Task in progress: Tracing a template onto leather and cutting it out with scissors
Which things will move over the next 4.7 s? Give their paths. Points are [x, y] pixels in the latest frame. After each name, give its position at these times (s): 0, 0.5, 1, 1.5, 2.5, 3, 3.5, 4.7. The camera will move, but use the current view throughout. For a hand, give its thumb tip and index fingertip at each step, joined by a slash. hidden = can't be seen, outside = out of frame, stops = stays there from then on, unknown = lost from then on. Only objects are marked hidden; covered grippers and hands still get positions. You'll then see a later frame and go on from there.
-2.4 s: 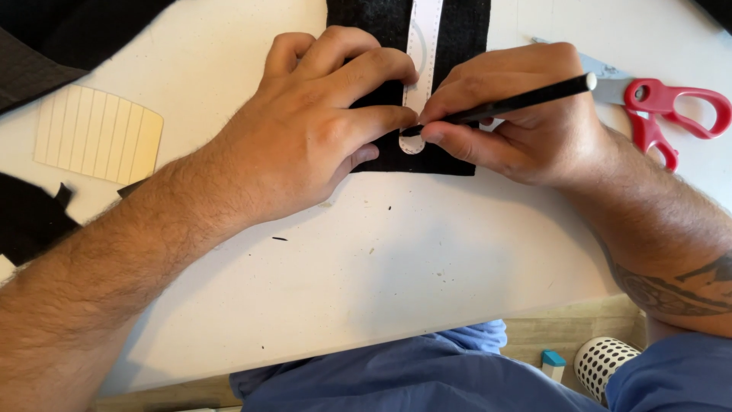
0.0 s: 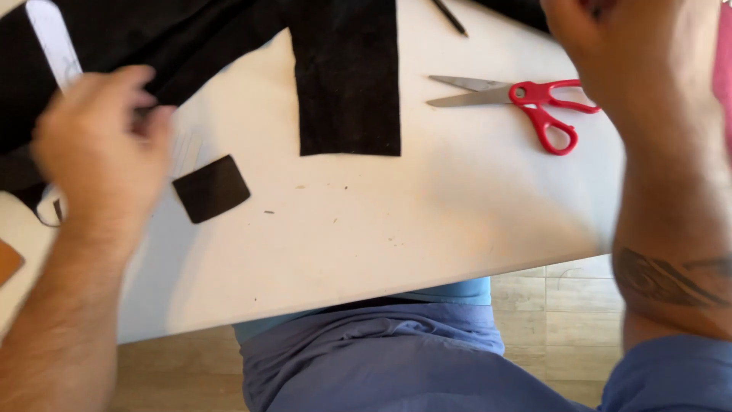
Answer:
red-handled scissors: [520, 94] [520, 94] [529, 159] [477, 322] [422, 269] [420, 276] [419, 284] [425, 270]
black leather piece: [347, 74] [347, 79] [357, 110] [377, 131] [389, 146] [395, 147] stops
white paper strap template: [58, 51] [72, 96] [72, 96] [72, 96] hidden hidden hidden hidden
left hand: [162, 109]/[143, 71] [336, 118]/[303, 24] [339, 159]/[343, 112] [362, 213]/[385, 182] [385, 220]/[371, 166] [384, 225]/[365, 166] [385, 225]/[366, 165] [387, 230]/[370, 165]
right hand: [560, 22]/[572, 43] [548, 129]/[555, 79] [569, 201]/[546, 151] [466, 368]/[456, 317] [405, 304]/[397, 284] [401, 302]/[401, 282] [403, 310]/[407, 292] [412, 299]/[409, 281]

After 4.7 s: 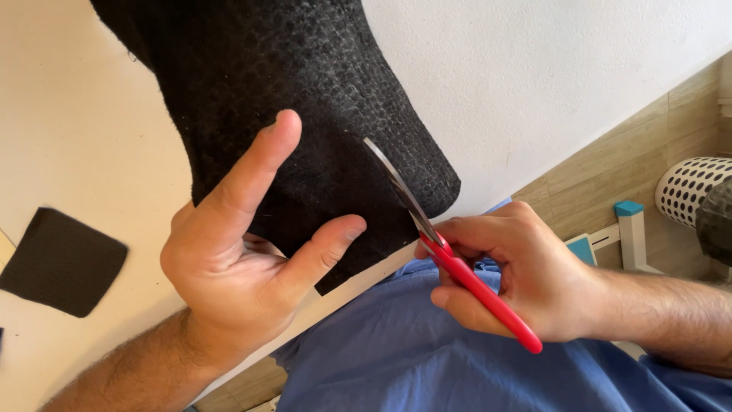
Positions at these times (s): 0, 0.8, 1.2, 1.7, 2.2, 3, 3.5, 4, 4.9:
red-handled scissors: [437, 244] [431, 245] [430, 247] [428, 234] [426, 232] [423, 217] [421, 218] [421, 214] [418, 224]
black leather piece: [303, 109] [301, 102] [300, 101] [299, 102] [303, 101] [295, 101] [295, 100] [297, 94] [251, 108]
left hand: [361, 216]/[280, 128] [358, 215]/[281, 131] [359, 220]/[277, 132] [360, 225]/[276, 126] [360, 223]/[275, 124] [367, 231]/[257, 118] [366, 230]/[254, 117] [362, 233]/[253, 123] [302, 208]/[216, 149]
right hand: [434, 291]/[420, 261] [430, 282]/[419, 260] [431, 285]/[418, 263] [422, 286]/[446, 274] [423, 273]/[426, 258] [421, 273]/[452, 269] [424, 261]/[430, 251] [440, 254]/[423, 238] [426, 283]/[414, 261]

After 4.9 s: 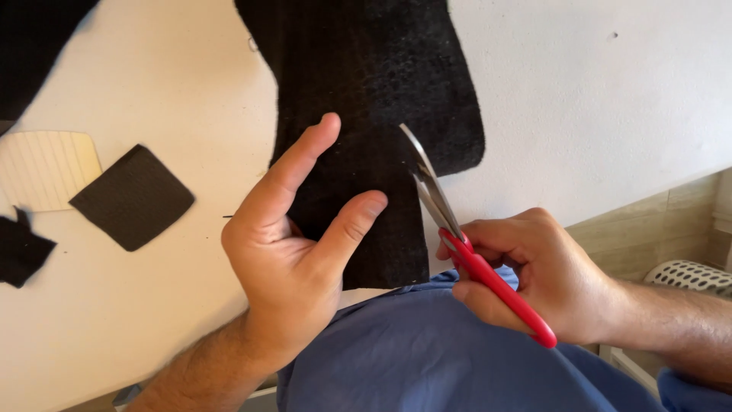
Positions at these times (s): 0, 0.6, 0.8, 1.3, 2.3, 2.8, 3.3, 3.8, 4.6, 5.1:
red-handled scissors: [455, 238] [450, 220] [451, 215] [461, 210] [500, 212] [532, 288] [466, 318] [429, 290] [425, 295] [425, 296]
black leather piece: [366, 103] [357, 113] [358, 108] [370, 111] [381, 119] [340, 155] [359, 163] [373, 159] stops
left hand: [377, 193]/[327, 127] [387, 209]/[312, 123] [389, 211]/[317, 127] [388, 222]/[319, 129] [390, 230]/[333, 136] [372, 258]/[289, 154] [382, 261]/[304, 179] [400, 263]/[300, 184] [397, 258]/[298, 180] [399, 241]/[308, 160]
right hand: [451, 290]/[443, 270] [454, 270]/[442, 251] [458, 262]/[446, 240] [482, 245]/[470, 230] [527, 247]/[498, 210] [539, 337]/[517, 307] [481, 367]/[462, 345] [424, 334]/[417, 306] [422, 325]/[414, 309] [423, 338]/[409, 310]

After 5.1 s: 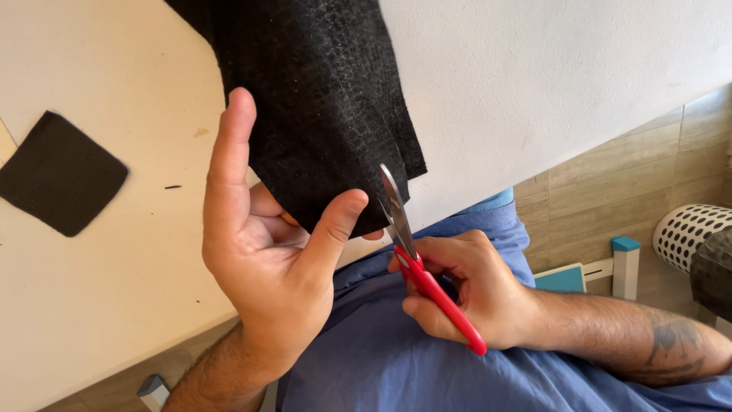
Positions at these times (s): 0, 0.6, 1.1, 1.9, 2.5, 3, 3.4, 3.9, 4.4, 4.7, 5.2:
red-handled scissors: [408, 259] [411, 262] [410, 247] [408, 251] [402, 256] [399, 252] [400, 252] [400, 252] [402, 254] [401, 255] [396, 236]
black leather piece: [315, 97] [319, 97] [330, 101] [323, 99] [311, 86] [309, 98] stops
left hand: [360, 194]/[240, 108] [362, 196]/[249, 119] [374, 209]/[269, 129] [368, 208]/[262, 129] [348, 191]/[249, 114] [363, 214]/[283, 140] [371, 226]/[291, 155] [372, 227]/[287, 152] [368, 228]/[282, 150] [372, 234]/[283, 155] [376, 237]/[292, 161]
right hand: [409, 303]/[392, 275] [412, 311]/[395, 282] [405, 297]/[391, 266] [405, 285]/[394, 264] [400, 298]/[392, 276] [395, 299]/[383, 272] [391, 295]/[376, 268] [391, 288]/[382, 266] [394, 286]/[380, 261] [394, 296]/[378, 266] [387, 285]/[399, 274]

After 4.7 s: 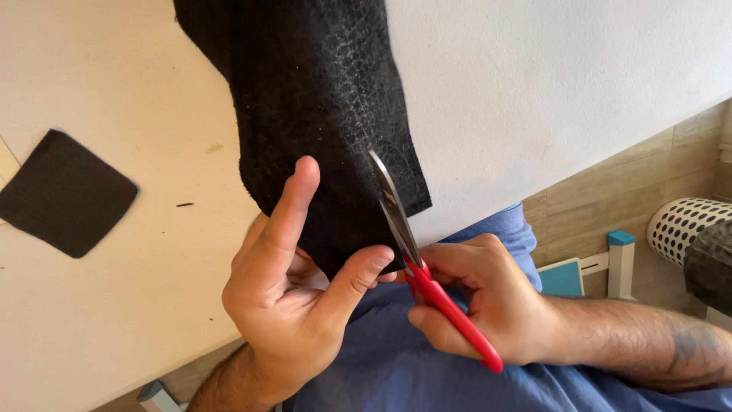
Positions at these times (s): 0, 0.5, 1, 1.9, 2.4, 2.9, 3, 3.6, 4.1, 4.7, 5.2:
red-handled scissors: [415, 267] [411, 249] [410, 253] [406, 240] [403, 258] [481, 264] [481, 247] [473, 193] [425, 180] [385, 161] [421, 155]
black leather piece: [323, 114] [325, 115] [323, 112] [327, 116] [320, 112] [195, 127] [187, 131] [185, 79] [165, 23] [179, 31] [170, 36]
left hand: [387, 248]/[297, 171] [391, 251]/[305, 177] [391, 252]/[300, 176] [392, 256]/[308, 181] [370, 258]/[285, 180] [199, 196]/[62, 141] [214, 195]/[128, 161] [193, 171]/[213, 174] [203, 191]/[220, 200] [223, 189]/[224, 223] [212, 185]/[219, 213]
right hand: [410, 309]/[392, 279] [403, 299]/[414, 287] [406, 291]/[408, 289] [394, 292]/[418, 287] [400, 319]/[402, 299] [487, 313]/[471, 282] [491, 301]/[478, 269] [485, 245]/[481, 235] [450, 240]/[434, 217] [407, 224]/[396, 193] [457, 194]/[431, 169]

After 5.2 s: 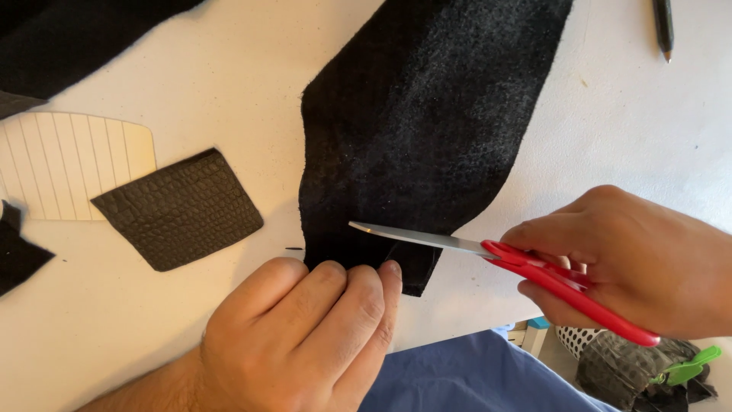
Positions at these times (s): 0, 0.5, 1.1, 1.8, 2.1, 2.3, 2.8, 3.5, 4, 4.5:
red-handled scissors: [493, 251] [506, 253] [481, 228] [480, 230] [525, 251] [588, 233] [480, 151] [453, 169] [438, 183] [453, 193]
black leather piece: [417, 132] [420, 146] [413, 143] [421, 147] [403, 159] [386, 169] [372, 114] [399, 96] [461, 119] [469, 133]
left hand: [392, 265]/[375, 286] [399, 289]/[378, 304] [397, 300]/[387, 289] [401, 311]/[391, 308] [386, 303]/[377, 304] [354, 288]/[360, 280] [293, 214]/[294, 200] [287, 228]/[288, 209] [378, 281]/[378, 272] [368, 283]/[370, 273]
right hand: [522, 298]/[498, 266] [524, 299]/[502, 267] [508, 282]/[472, 237] [510, 284]/[491, 253] [552, 308]/[522, 271] [606, 285]/[582, 227] [531, 125]/[549, 132] [508, 131]/[529, 163] [511, 128]/[516, 160] [521, 142]/[520, 158]

